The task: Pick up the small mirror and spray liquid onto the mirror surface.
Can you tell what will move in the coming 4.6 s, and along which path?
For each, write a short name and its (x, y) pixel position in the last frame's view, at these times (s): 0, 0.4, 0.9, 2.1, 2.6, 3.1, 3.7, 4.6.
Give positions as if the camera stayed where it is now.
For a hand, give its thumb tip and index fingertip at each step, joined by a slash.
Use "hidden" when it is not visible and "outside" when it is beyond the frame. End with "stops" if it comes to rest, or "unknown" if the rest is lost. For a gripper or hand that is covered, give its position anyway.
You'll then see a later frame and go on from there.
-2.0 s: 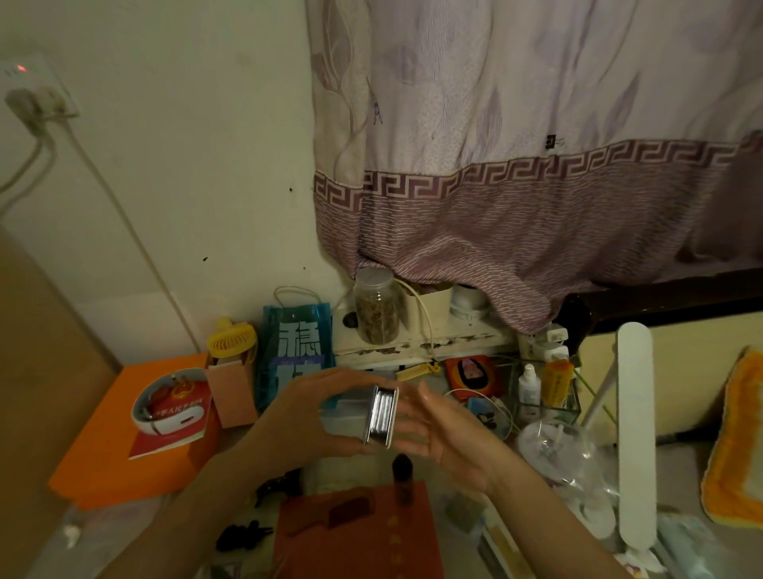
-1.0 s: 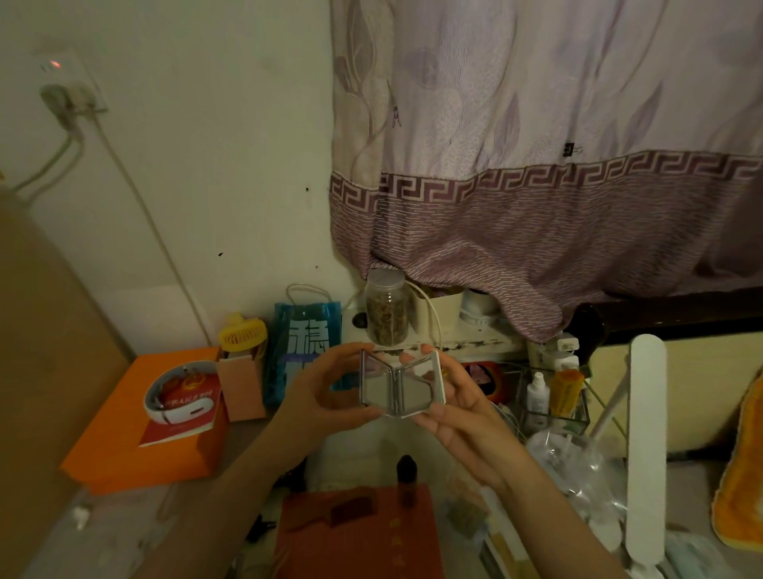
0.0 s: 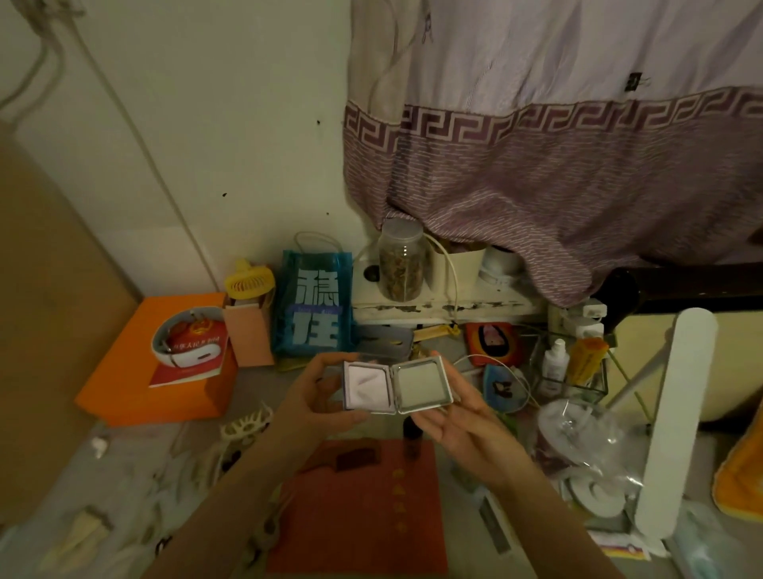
folding compact mirror: (396, 386) (367, 399) (354, 415) (352, 316) (363, 198) (370, 120) (378, 132) (387, 145)
spray bottle with black nozzle: (412, 438) (412, 438) (412, 438) (440, 343) (487, 248) (510, 165) (485, 181) (517, 206)
left hand: (366, 420)/(358, 364) (349, 430)/(337, 384) (339, 439)/(326, 405) (333, 339)/(317, 304) (334, 227)/(312, 176) (343, 151)/(308, 84) (359, 166)/(329, 94) (359, 175)/(330, 104)
right hand: (432, 409)/(420, 352) (417, 433)/(433, 388) (406, 441)/(417, 407) (426, 319)/(430, 305) (466, 218)/(504, 141) (426, 163)/(495, 24) (421, 153)/(438, 75) (464, 178)/(494, 123)

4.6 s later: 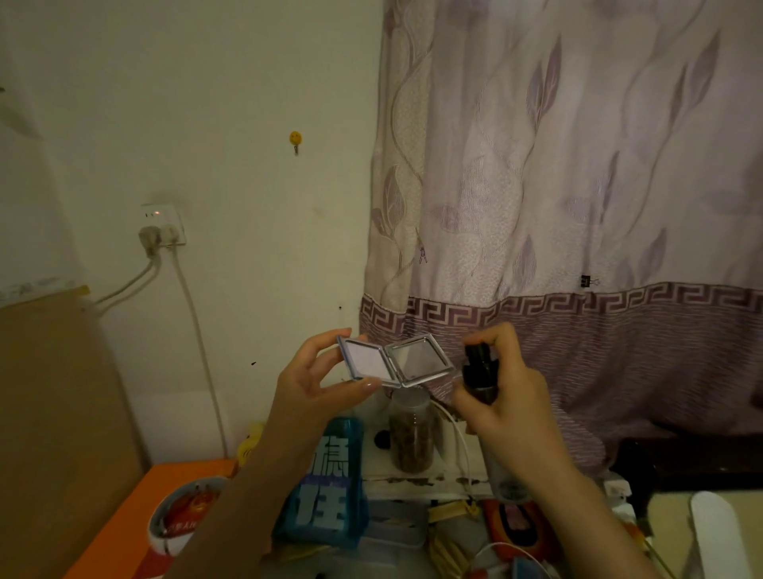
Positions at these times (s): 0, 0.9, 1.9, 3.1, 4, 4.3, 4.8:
folding compact mirror: (393, 362) (374, 435) outside outside outside outside outside
spray bottle with black nozzle: (491, 412) (474, 481) outside outside stops
left hand: (373, 386)/(354, 333) (351, 465)/(339, 412) outside outside outside outside outside
right hand: (451, 385)/(464, 357) (448, 460)/(470, 408) outside outside outside outside outside

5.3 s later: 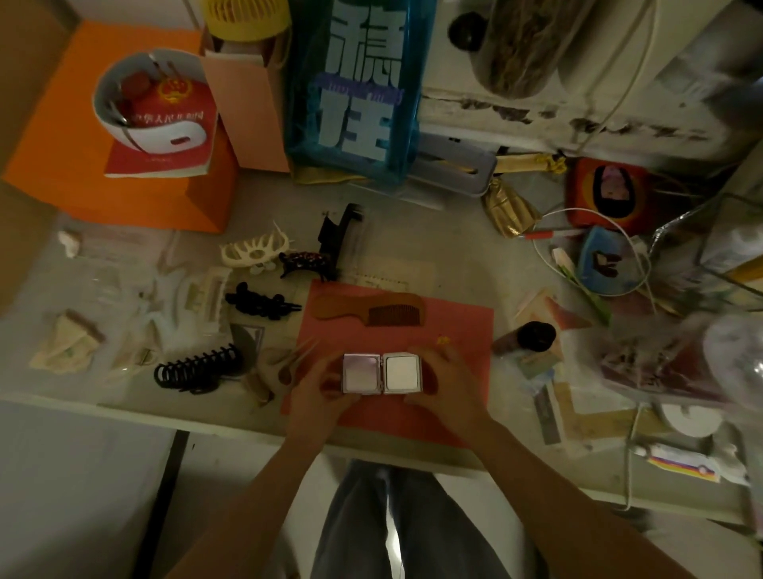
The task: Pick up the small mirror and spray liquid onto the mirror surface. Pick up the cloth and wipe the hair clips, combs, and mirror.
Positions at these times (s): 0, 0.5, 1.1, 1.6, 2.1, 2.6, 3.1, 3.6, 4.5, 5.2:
spray bottle with black nozzle: (523, 340) (523, 340) (523, 340) (523, 340) (524, 344) (522, 337) (384, 318) (171, 321) (120, 304) (109, 292)
clear plastic bottle cap: (105, 284) (105, 284) (105, 284) (105, 284) hidden hidden hidden hidden hidden (61, 244)
left hand: (363, 384)/(337, 358) (354, 384)/(338, 364) (351, 387)/(329, 360) (361, 394)/(333, 359) (417, 391)/(392, 346) (414, 383)/(378, 356) (284, 374)/(249, 336) (89, 342)/(69, 298) (90, 297)/(88, 266) (61, 250)/(63, 229)
right hand: (402, 396)/(406, 346) (402, 394)/(408, 343) (393, 389)/(401, 335) (450, 396)/(466, 369) (515, 370)/(546, 339) (512, 344)/(520, 328) (369, 333)/(368, 306) (143, 334)/(147, 300) (102, 313)/(107, 289) (83, 297)/(107, 273)

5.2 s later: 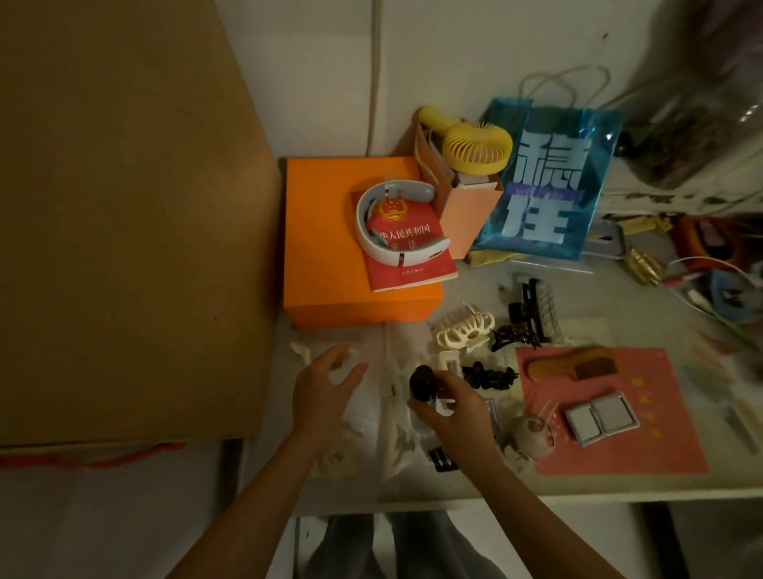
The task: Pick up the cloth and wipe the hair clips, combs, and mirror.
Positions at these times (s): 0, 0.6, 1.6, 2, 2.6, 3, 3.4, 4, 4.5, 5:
spray bottle with black nozzle: (426, 394) (445, 334) (553, 257) (615, 250) (656, 276) (635, 278) (572, 300) (370, 344) (331, 377) (328, 376)
clear plastic bottle cap: (351, 357) (398, 268) (576, 128) (670, 98) (706, 126) (676, 148) (593, 193) (369, 324) (329, 370) (327, 369)
left hand: (363, 363)/(354, 344) (396, 256)/(394, 242) (567, 97)/(573, 68) (684, 72)/(650, 23) (714, 114)/(711, 49) (695, 133)/(711, 61) (591, 172)/(623, 105) (375, 331)/(377, 293) (340, 383)/(334, 353) (338, 383)/(333, 349)
right hand: (411, 402)/(421, 377) (428, 337)/(435, 308) (534, 236)/(574, 131) (623, 230)/(668, 102) (699, 269)/(756, 88) (683, 269)/(736, 100) (584, 278)/(629, 140) (393, 355)/(396, 299) (387, 411)/(382, 367) (389, 426)/(384, 384)

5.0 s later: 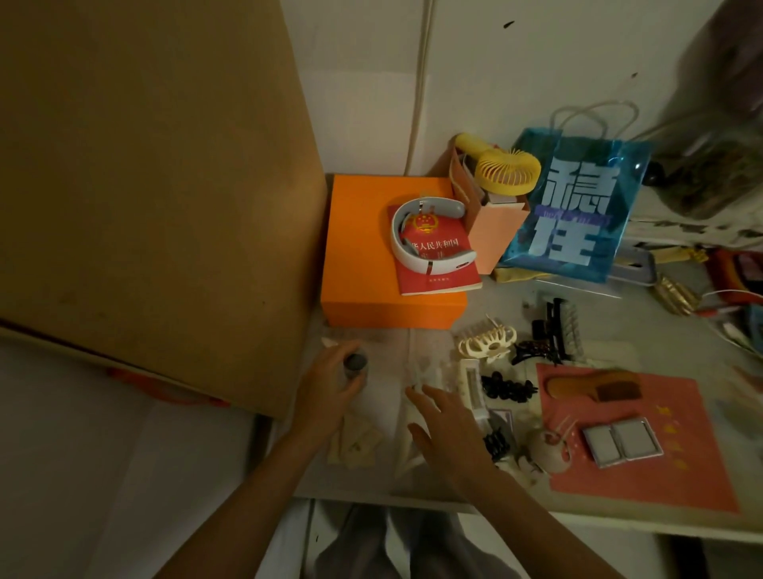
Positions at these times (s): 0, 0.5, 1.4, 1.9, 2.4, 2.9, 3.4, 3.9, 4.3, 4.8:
small beige cloth: (355, 441) (355, 441) (355, 439) (379, 430) (459, 416) (494, 417) (519, 412) (511, 408) (490, 430) (481, 442)
left hand: (364, 372)/(362, 341) (335, 419)/(333, 407) (344, 446)/(341, 442) (369, 435)/(368, 431) (441, 404)/(457, 405) (485, 401)/(502, 392) (511, 402)/(526, 387) (495, 393)/(505, 385) (470, 417)/(471, 404) (436, 435)/(415, 417)
right hand: (407, 417)/(406, 379) (407, 445)/(401, 404) (420, 484)/(415, 448) (414, 447)/(411, 417) (468, 412)/(468, 391) (522, 395)/(522, 386) (547, 398)/(534, 370) (529, 392)/(523, 391) (499, 412)/(498, 416) (490, 419)/(491, 420)

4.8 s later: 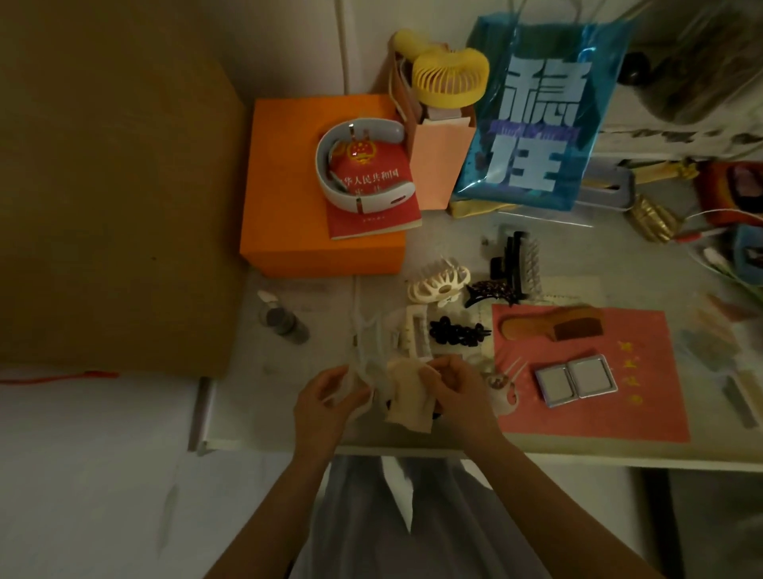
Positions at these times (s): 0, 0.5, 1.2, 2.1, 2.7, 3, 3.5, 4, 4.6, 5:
small beige cloth: (410, 394) (417, 395) (424, 365) (470, 242) (508, 176) (523, 134) outside hidden hidden hidden
pale blue translucent hair clip: (368, 343) (370, 344) (366, 312) (430, 214) (478, 126) (507, 67) outside hidden hidden hidden
left hand: (368, 388)/(350, 370) (371, 334)/(353, 324) (351, 303)/(343, 294) (420, 213)/(415, 173) (488, 143)/(486, 42) (505, 77)/outside outside unknown
right hand: (422, 369)/(423, 371) (430, 370)/(433, 371) (440, 339)/(436, 332) (516, 188)/(458, 185) (519, 131)/(488, 93) (524, 99)/(507, 39) outside unknown

